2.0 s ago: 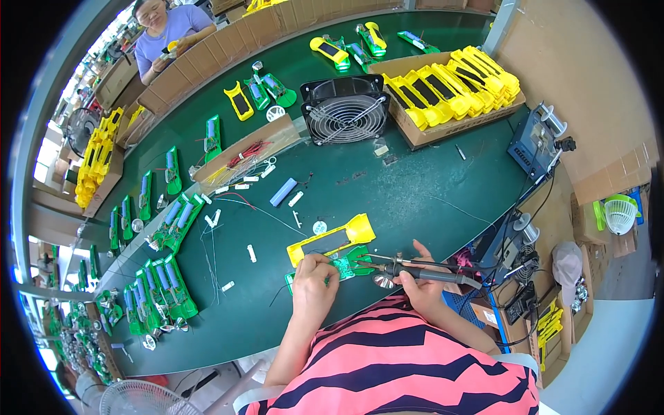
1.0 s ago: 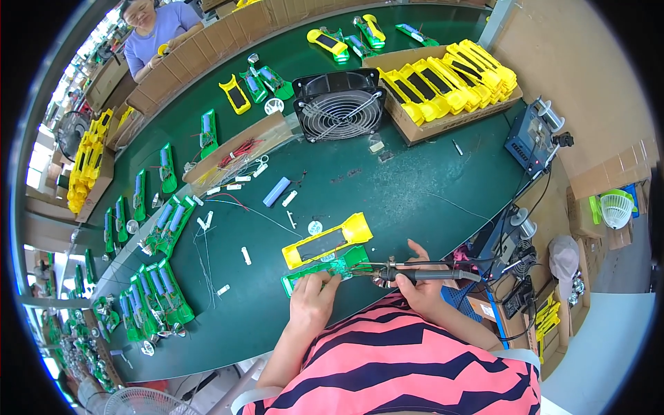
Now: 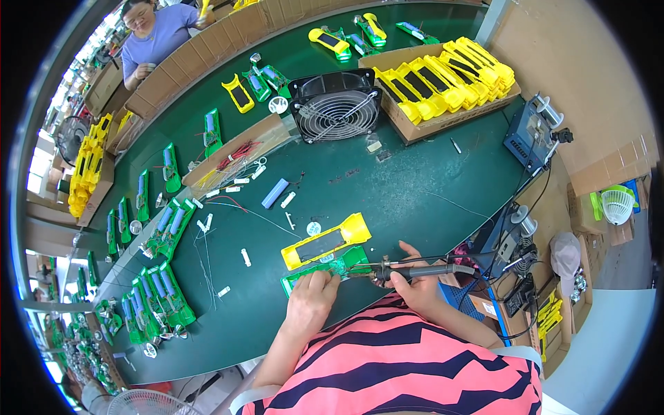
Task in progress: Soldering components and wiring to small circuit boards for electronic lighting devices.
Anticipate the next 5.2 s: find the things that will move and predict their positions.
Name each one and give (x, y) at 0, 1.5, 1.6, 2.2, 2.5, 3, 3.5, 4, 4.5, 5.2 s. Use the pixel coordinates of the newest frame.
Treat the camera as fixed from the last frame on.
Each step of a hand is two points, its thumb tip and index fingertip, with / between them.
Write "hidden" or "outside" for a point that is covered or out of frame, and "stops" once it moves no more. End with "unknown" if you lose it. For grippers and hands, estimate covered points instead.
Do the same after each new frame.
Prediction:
soldering iron: (409, 272) (489, 146) (485, 116) (461, 82) (496, 99) (390, 223) (397, 239) (383, 272) (369, 247) (372, 247)
yellow shell with solar panel: (325, 243) (175, 93) (177, 108) (196, 107) stops
green shell with battery and circuit board: (327, 269) (188, 96) (189, 103) (207, 109) stops
yellow shell with solar panel: hidden hidden hidden hidden (460, 81) (358, 215) (354, 226) (339, 259) (331, 261) (332, 260)
green shell with battery and circuit board: (213, 132) hidden hidden (185, 159) (158, 154) (299, 286) (311, 287) stops
left hand: (330, 289)/(338, 278) (192, 135)/(175, 131) (195, 135)/(178, 133) (191, 150)/(177, 146) (163, 147)/(145, 129) (288, 281)/(271, 275) (361, 276)/(360, 268) (299, 274)/(298, 271) (305, 266)/(306, 269) (304, 266)/(306, 269)
right hand: (392, 275)/(393, 266) (474, 143)/(480, 130) (469, 108)/(476, 93) (459, 88)/(460, 72) (472, 111)/(471, 96) (394, 237)/(385, 219) (390, 241)/(391, 226) (376, 275)/(374, 259) (359, 253)/(359, 246) (361, 255)/(359, 248)

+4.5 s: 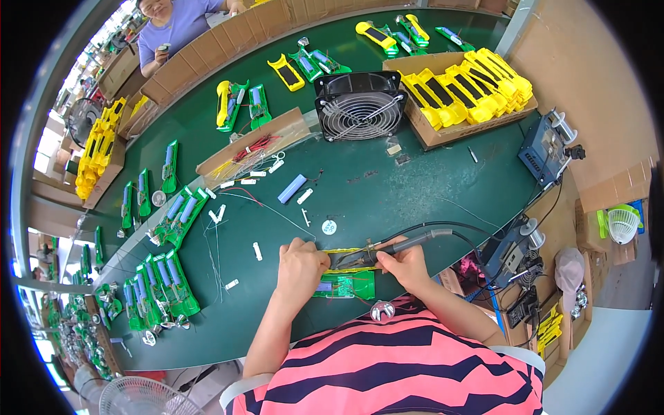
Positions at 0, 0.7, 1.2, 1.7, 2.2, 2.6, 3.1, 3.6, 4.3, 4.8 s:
soldering iron: (386, 249) (389, 250) (409, 262) (406, 254) (405, 254) (405, 254) (389, 256) (413, 236) (409, 243) (378, 272)
yellow shell with solar panel: (348, 260) (349, 260) (357, 259) (354, 259) (352, 260) (352, 261) (336, 259) stops
left hand: (321, 264)/(322, 267) (321, 264)/(322, 267) (319, 264)/(320, 265) (317, 264)/(319, 266) (315, 266)/(318, 266) (333, 296)/(340, 282) (348, 274)/(353, 265) (340, 266)/(342, 263) stops
right hand: (376, 255)/(376, 248) (378, 256)/(377, 250) (395, 277)/(400, 251) (396, 273)/(397, 246) (395, 274)/(393, 248) (396, 274)/(393, 247) (380, 269)/(378, 244) (398, 248)/(396, 240) (390, 258)/(389, 246) (364, 300)/(373, 258)

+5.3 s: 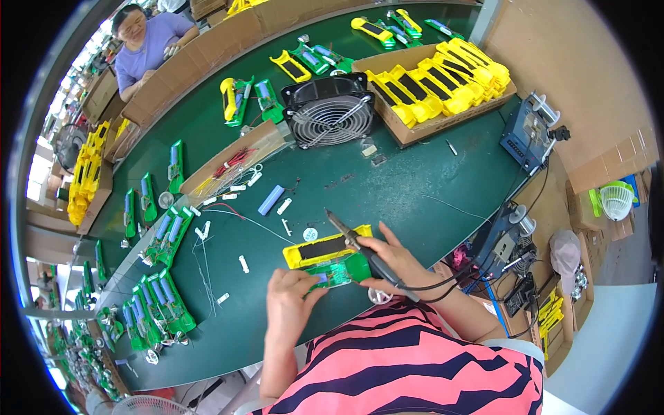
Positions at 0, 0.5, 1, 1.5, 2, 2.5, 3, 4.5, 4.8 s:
soldering iron: (371, 256) (404, 277) (405, 278) (404, 276) (416, 275) (414, 278) (413, 278) (430, 266) (440, 262)
yellow shell with solar panel: (327, 247) (328, 238) (328, 238) (328, 238) (328, 238) (328, 238) (328, 238) (328, 238) (339, 235)
green shell with battery and circuit board: (332, 274) (329, 269) (331, 268) (332, 266) (334, 266) (327, 270) (330, 267) (338, 267) (342, 265)
left hand: (322, 293)/(316, 279) (338, 277)/(335, 275) (331, 280)/(329, 278) (330, 277)/(329, 276) (330, 276)/(327, 271) (311, 302)/(313, 290) (335, 288)/(338, 280) (340, 282)/(346, 275) (306, 252)/(305, 232)
right hand: (363, 282)/(360, 240) (387, 282)/(385, 267) (391, 280)/(393, 269) (390, 280)/(393, 269) (399, 278)/(403, 267) (398, 281)/(402, 270) (398, 280)/(400, 270) (411, 267)/(415, 256) (424, 266)/(429, 249)

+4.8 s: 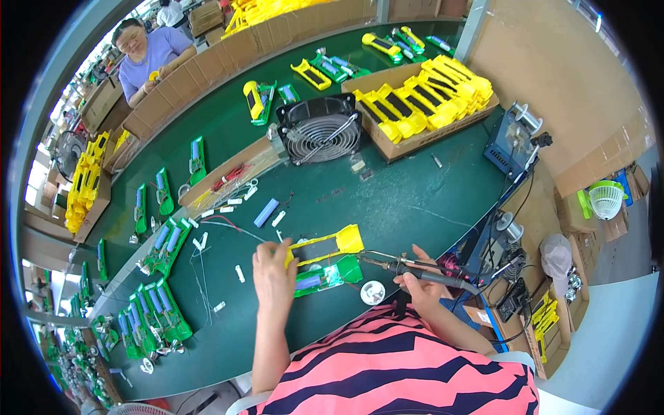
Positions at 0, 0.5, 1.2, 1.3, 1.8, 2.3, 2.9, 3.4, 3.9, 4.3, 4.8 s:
soldering iron: (418, 272) (458, 168) (409, 113) (407, 111) (455, 146) (392, 253) (384, 270) (386, 270) (376, 265) (360, 265) (367, 265)
yellow shell with solar panel: (321, 248) (321, 271) (225, 114) (217, 118) (235, 113) stops
green shell with battery and circuit board: (324, 277) (335, 280) (237, 116) (227, 117) (245, 117) stops
yellow shell with solar panel: hidden hidden (394, 108) (391, 107) (408, 134) (345, 248) (346, 249) (340, 253) (326, 278) stops
green shell with battery and circuit board: (172, 308) (172, 308) (172, 308) (172, 308) (170, 317) (171, 322) (310, 296) stops
left hand: (290, 264)/(288, 245) (313, 299)/(298, 291) (251, 141)/(228, 134) (244, 145)/(222, 142) (176, 290)/(159, 280) (182, 309)/(160, 293) (297, 297)/(288, 290) (328, 281)/(333, 276) (293, 283)/(294, 283) (295, 285)/(298, 286) (295, 285)/(299, 286)
right hand: (403, 276)/(406, 260) (437, 165)/(445, 149) (405, 133)/(400, 103) (407, 128)/(398, 101) (438, 154)/(443, 132) (382, 257)/(382, 239) (384, 273)/(378, 262) (377, 272)/(373, 255) (358, 275)/(358, 266) (348, 274)/(346, 267) (354, 273)/(351, 265)

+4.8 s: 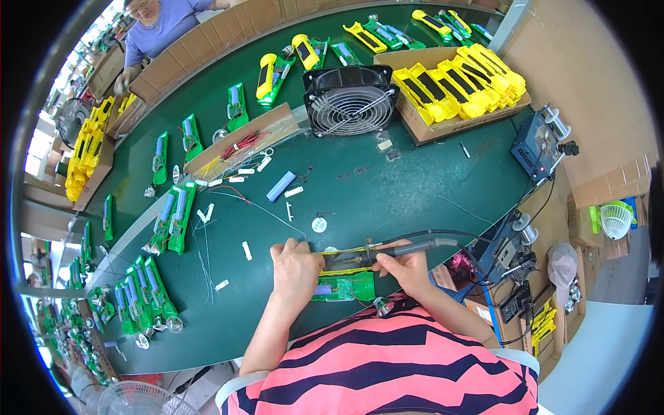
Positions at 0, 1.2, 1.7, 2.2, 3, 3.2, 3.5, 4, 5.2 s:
soldering iron: (392, 251) (408, 253) (396, 257) (411, 243) (424, 261) (394, 274) (375, 278) (394, 253) (415, 280)
yellow shell with solar panel: (349, 260) (352, 259) (333, 261) (334, 263) (333, 262) (332, 262) (333, 258) (337, 241) (342, 240)
green shell with battery and circuit board: (335, 287) (335, 287) (335, 287) (335, 287) (335, 287) (335, 287) (346, 292) (346, 274) (343, 271)
left hand: (314, 265)/(317, 266) (352, 288)/(355, 282) (338, 268)/(341, 263) (343, 268)/(341, 268) (342, 267)/(341, 267) (343, 266)/(341, 266) (342, 268)/(338, 265) (341, 273)/(340, 270) (338, 279)/(336, 279)
right hand: (378, 258)/(375, 249) (393, 273)/(395, 243) (381, 268)/(384, 243) (400, 253)/(397, 245) (409, 267)/(406, 256) (378, 293)/(387, 260) (362, 300)/(369, 259) (376, 278)/(374, 245) (397, 284)/(402, 273)

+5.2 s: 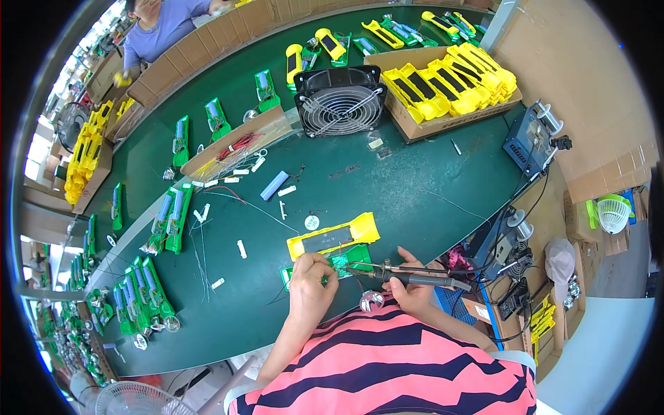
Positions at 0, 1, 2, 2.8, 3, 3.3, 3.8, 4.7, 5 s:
soldering iron: (406, 276) (417, 278) (416, 275) (413, 274) (420, 272) (421, 271) (452, 244) (443, 98) (426, 93)
yellow shell with solar panel: (332, 238) (332, 238) (332, 238) (332, 238) (332, 238) (332, 238) (327, 237) (269, 77) (268, 77)
green shell with battery and circuit board: (332, 266) (333, 263) (331, 264) (331, 264) (332, 264) (333, 264) (331, 265) (282, 79) (280, 80)
left hand: (330, 276)/(328, 275) (333, 275)/(327, 270) (334, 282)/(338, 275) (334, 280)/(338, 275) (335, 280)/(338, 275) (335, 280)/(338, 274) (289, 256)/(289, 243) (277, 88)/(257, 85) (250, 106)/(257, 97)
right hand: (389, 280)/(393, 269) (398, 280)/(403, 271) (399, 277)/(401, 271) (397, 275)/(399, 267) (402, 272)/(405, 265) (405, 272)/(408, 263) (438, 246)/(443, 232) (434, 114)/(436, 79) (430, 104)/(426, 81)

